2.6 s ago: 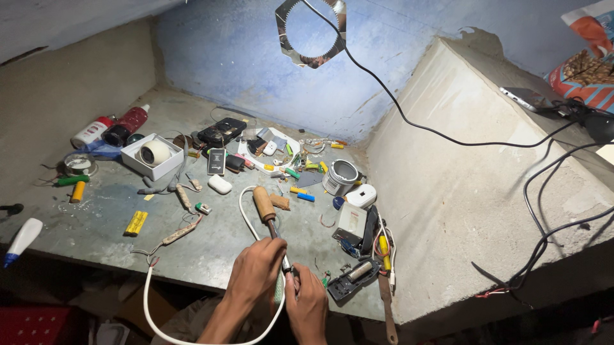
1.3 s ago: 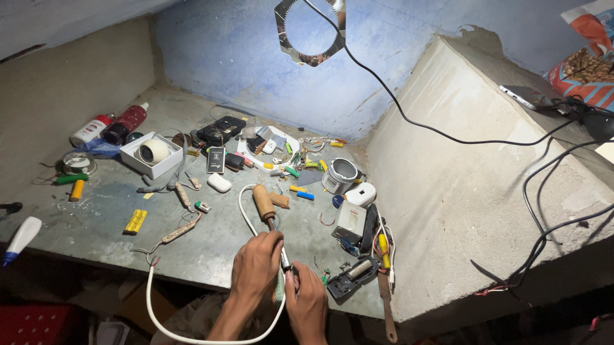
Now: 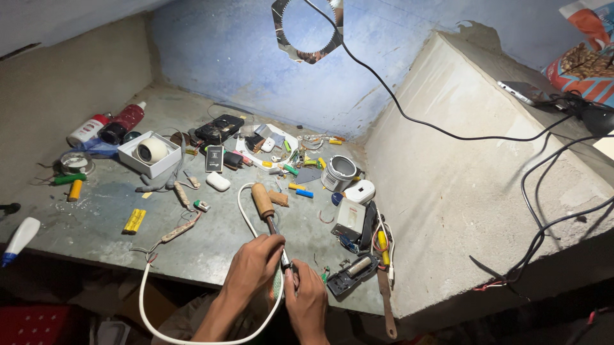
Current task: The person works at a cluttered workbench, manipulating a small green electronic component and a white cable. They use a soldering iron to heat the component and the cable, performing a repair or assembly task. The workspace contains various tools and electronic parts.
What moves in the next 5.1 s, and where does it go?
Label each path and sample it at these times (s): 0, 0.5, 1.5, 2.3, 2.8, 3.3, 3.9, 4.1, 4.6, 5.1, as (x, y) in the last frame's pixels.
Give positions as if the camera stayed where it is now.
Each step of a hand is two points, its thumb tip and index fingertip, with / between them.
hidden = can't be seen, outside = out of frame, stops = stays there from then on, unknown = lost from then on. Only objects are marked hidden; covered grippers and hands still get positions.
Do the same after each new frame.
left hand: (281, 248)/(280, 241) (282, 254)/(282, 248) (279, 242)/(278, 236) (281, 247)/(281, 240) (284, 256)/(284, 249) (284, 261)/(285, 252) (283, 256)/(284, 249) (282, 253)/(282, 247) stops

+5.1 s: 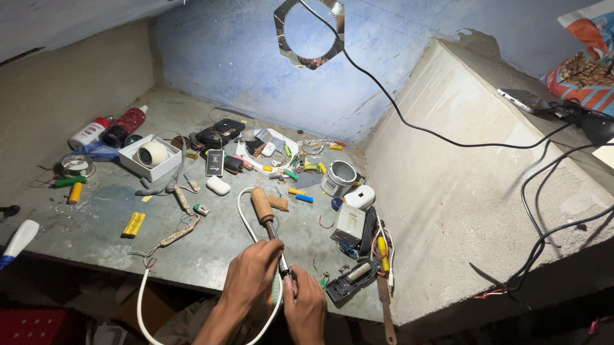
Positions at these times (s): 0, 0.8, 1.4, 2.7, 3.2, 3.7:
left hand: (280, 254)/(279, 247) (280, 249)/(279, 242) (283, 255)/(283, 249) (284, 253)/(282, 249) (284, 254)/(282, 250) (286, 265)/(285, 258)

